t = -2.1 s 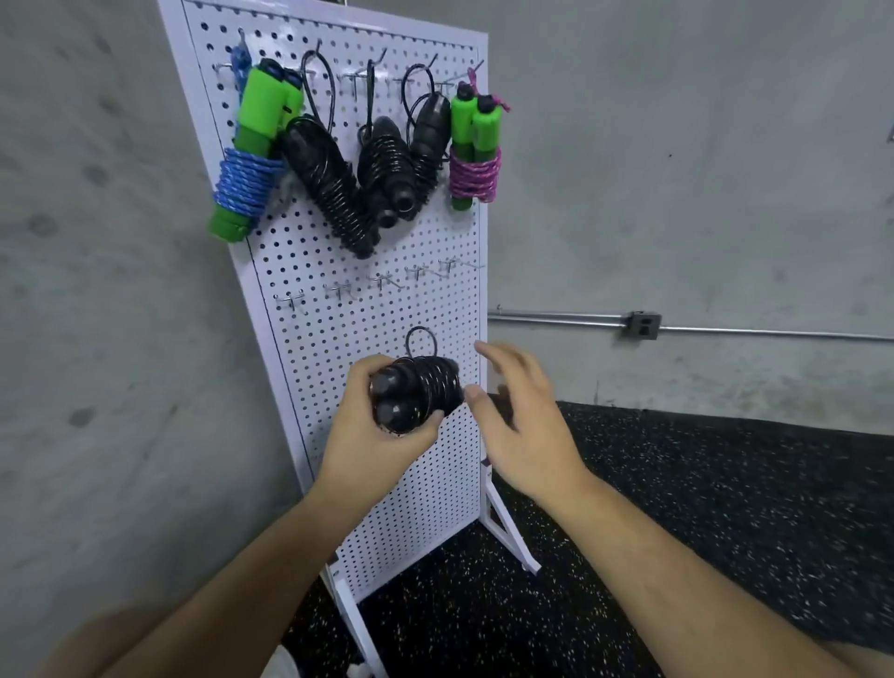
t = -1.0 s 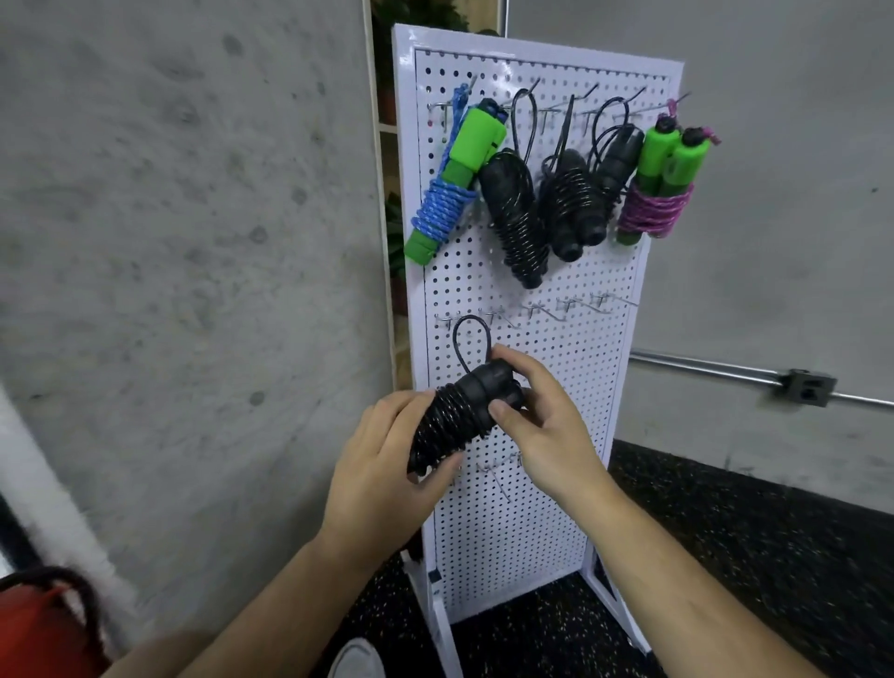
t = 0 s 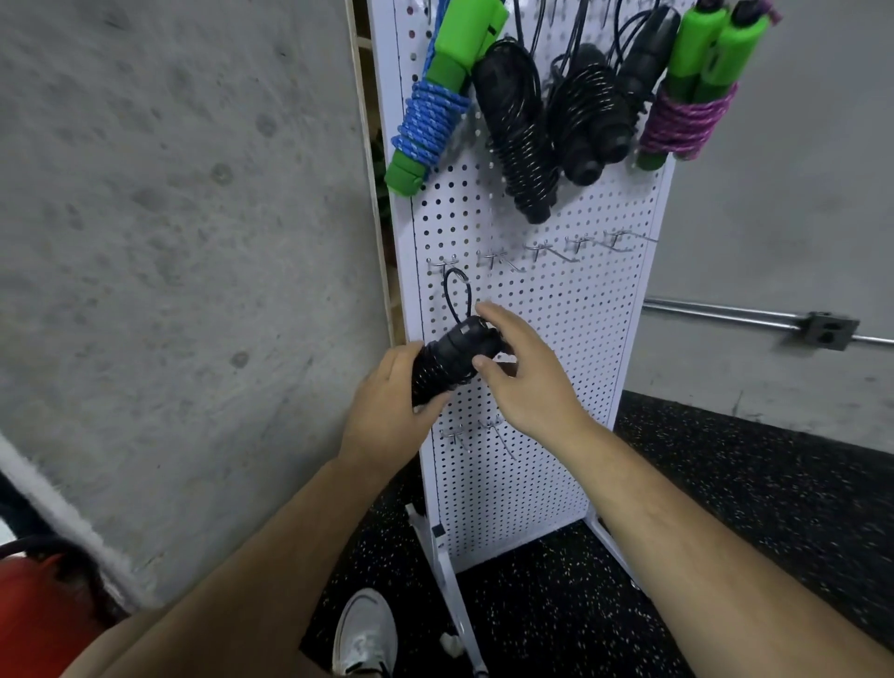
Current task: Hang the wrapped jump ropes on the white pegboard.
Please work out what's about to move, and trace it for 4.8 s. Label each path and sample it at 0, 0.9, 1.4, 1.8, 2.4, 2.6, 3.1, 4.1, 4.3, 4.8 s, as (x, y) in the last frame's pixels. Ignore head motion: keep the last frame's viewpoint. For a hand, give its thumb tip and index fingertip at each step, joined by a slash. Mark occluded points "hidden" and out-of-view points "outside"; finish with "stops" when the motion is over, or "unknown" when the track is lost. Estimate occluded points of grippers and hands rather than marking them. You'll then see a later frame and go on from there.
black wrapped jump rope: (453, 358) (455, 329) stops
black wrapped jump rope: hidden hidden hidden outside outside outside (680, 435) (622, 353) (586, 358) (554, 356)
left hand: (450, 391)/(427, 343) (557, 597)/(549, 554) outside outside outside outside (685, 483)/(662, 397) (630, 420)/(633, 312) (606, 392)/(595, 314) (568, 397)/(541, 328)
right hand: (479, 359)/(479, 304) (563, 596)/(557, 558) outside outside outside outside/(711, 662) (709, 415)/(733, 403) (617, 366)/(659, 316) (590, 386)/(605, 329) (588, 392)/(598, 310)

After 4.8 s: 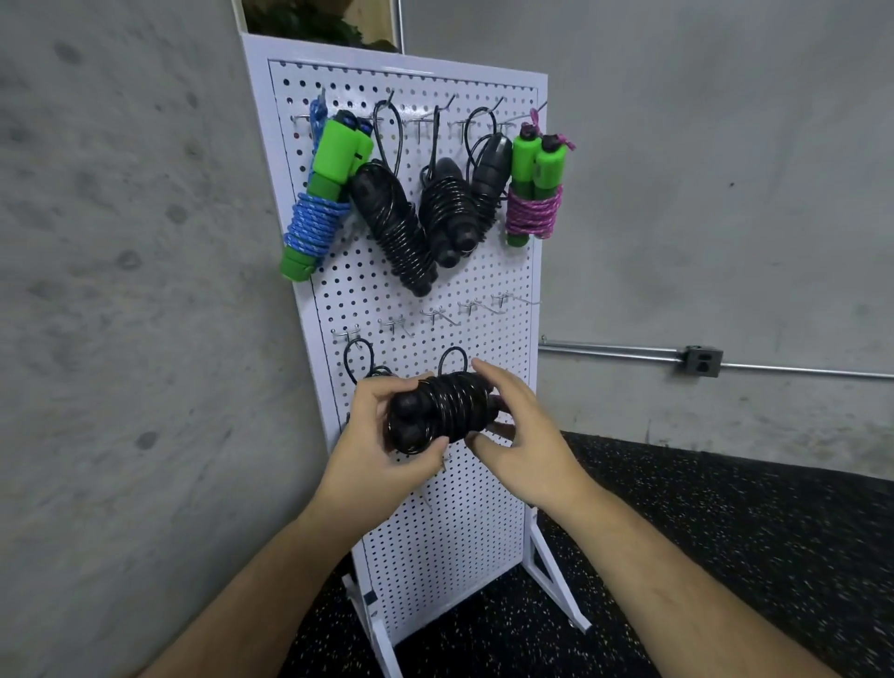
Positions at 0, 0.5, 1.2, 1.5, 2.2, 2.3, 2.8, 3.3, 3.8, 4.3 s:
black wrapped jump rope: (441, 408) (408, 401) (413, 391) (409, 397) stops
black wrapped jump rope: hidden hidden hidden hidden hidden hidden hidden outside outside (580, 497)
left hand: (444, 444)/(415, 387) (409, 444)/(385, 386) (411, 437)/(389, 395) (419, 453)/(402, 409) (462, 569)/(450, 521) (480, 619)/(469, 564) outside outside outside (563, 532)/(545, 474)
right hand: (470, 437)/(470, 366) (443, 414)/(434, 357) (445, 405)/(426, 354) (431, 429)/(422, 384) (478, 577)/(472, 524) (502, 632)/(497, 578) outside outside outside (581, 456)/(610, 452)

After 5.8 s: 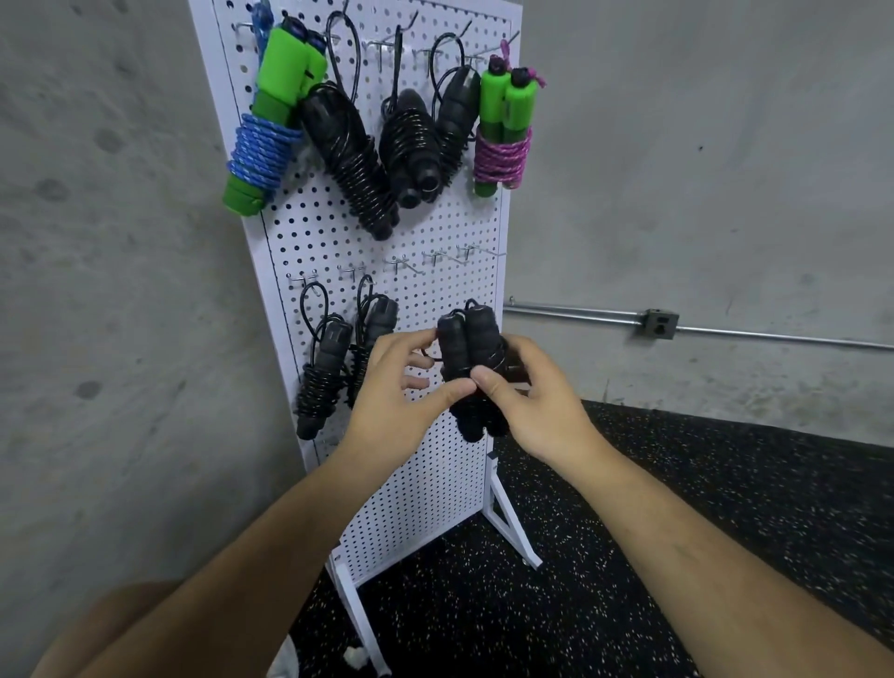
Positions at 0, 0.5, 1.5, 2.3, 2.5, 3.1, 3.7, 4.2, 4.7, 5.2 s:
black wrapped jump rope: (472, 370) (459, 360) (430, 317) (415, 313) stops
black wrapped jump rope: hidden hidden hidden hidden hidden hidden outside (477, 677) (492, 470) (508, 374)
left hand: (472, 383)/(445, 329) (471, 393)/(437, 332) (425, 331)/(413, 292) (426, 400)/(412, 350) (432, 468)/(425, 422) outside/(471, 636) outside outside/(470, 667) (501, 497)/(488, 418) (490, 420)/(485, 358)
right hand: (475, 368)/(478, 343) (466, 360)/(480, 327) (446, 328)/(454, 276) (439, 396)/(435, 355) (450, 454)/(444, 415) outside/(494, 654) outside/(475, 675) outside/(479, 653) (507, 440)/(511, 436) (554, 341)/(558, 361)

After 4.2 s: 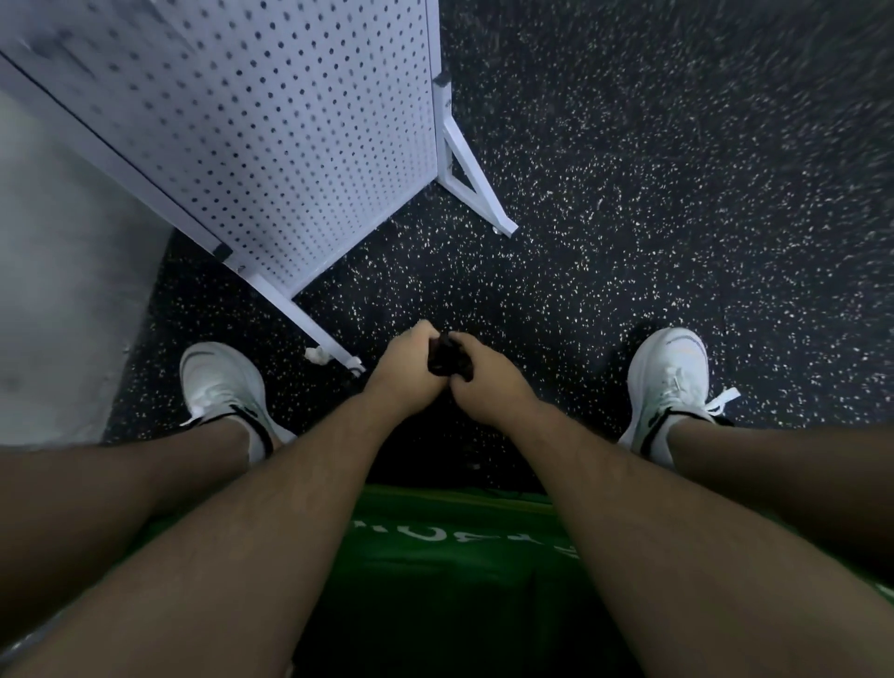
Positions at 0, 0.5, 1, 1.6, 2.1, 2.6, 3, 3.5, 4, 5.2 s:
black wrapped jump rope: (448, 358) (431, 65) outside outside outside outside outside outside outside outside
left hand: (444, 371)/(439, 349) (457, 84)/outside unknown
right hand: (458, 374)/(449, 334) outside unknown

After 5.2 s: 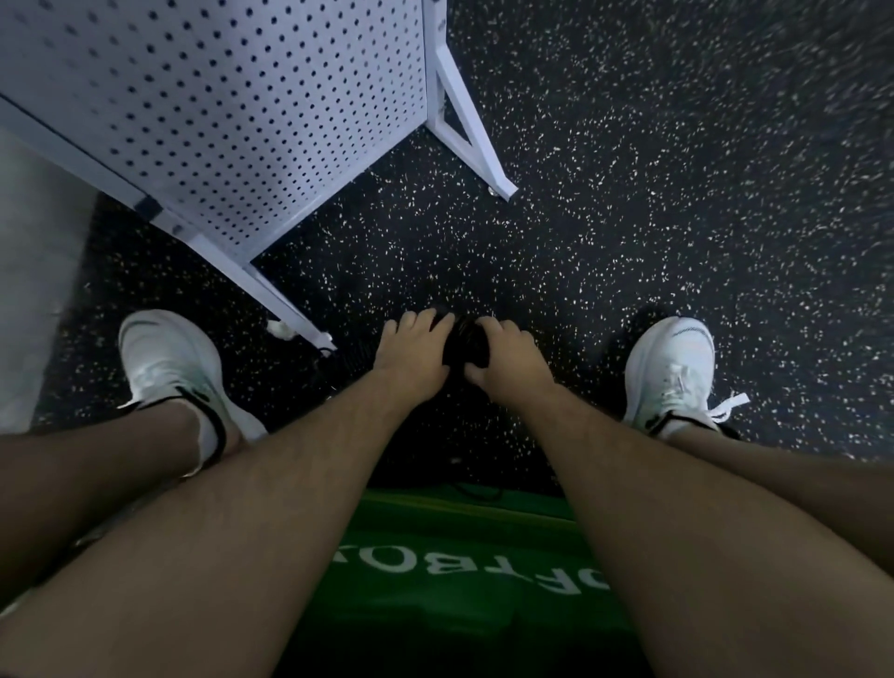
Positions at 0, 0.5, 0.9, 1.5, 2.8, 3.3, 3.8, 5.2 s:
black wrapped jump rope: (467, 344) (512, 157) hidden hidden hidden hidden hidden hidden
left hand: (447, 360)/(449, 304) (486, 230)/(474, 115) unknown
right hand: (468, 365)/(481, 320) (524, 212)/(535, 119) unknown

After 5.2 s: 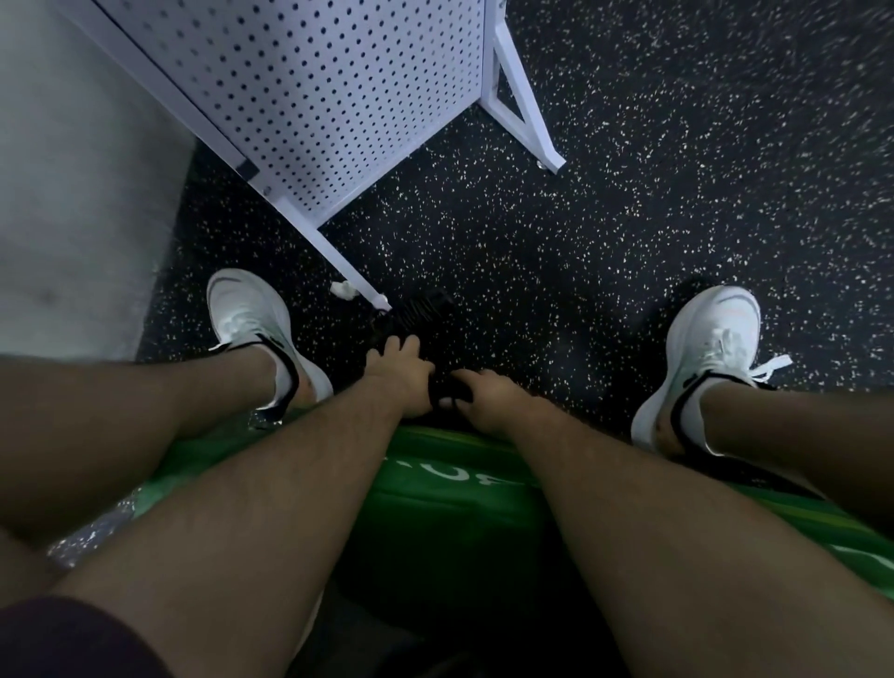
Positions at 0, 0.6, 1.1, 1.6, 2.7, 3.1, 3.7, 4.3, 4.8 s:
black wrapped jump rope: (446, 389) (470, 352) (530, 334) (555, 180) (215, 78) (178, 108) (218, 109) (205, 92) (205, 92)
left hand: (442, 402)/(426, 382) (438, 363)/(455, 340) (542, 365)/(547, 323) (560, 250)/(570, 181) outside (161, 104)/(103, 31) (222, 123)/(184, 75) (356, 254)/(349, 228) (469, 344)/(462, 315)
right hand: (450, 399)/(451, 378) (484, 332)/(492, 333) (540, 302)/(551, 326) (671, 82)/(641, 54) (250, 59)/outside (205, 133)/outside (237, 117)/outside (382, 256)/(382, 231) (478, 354)/(487, 316)

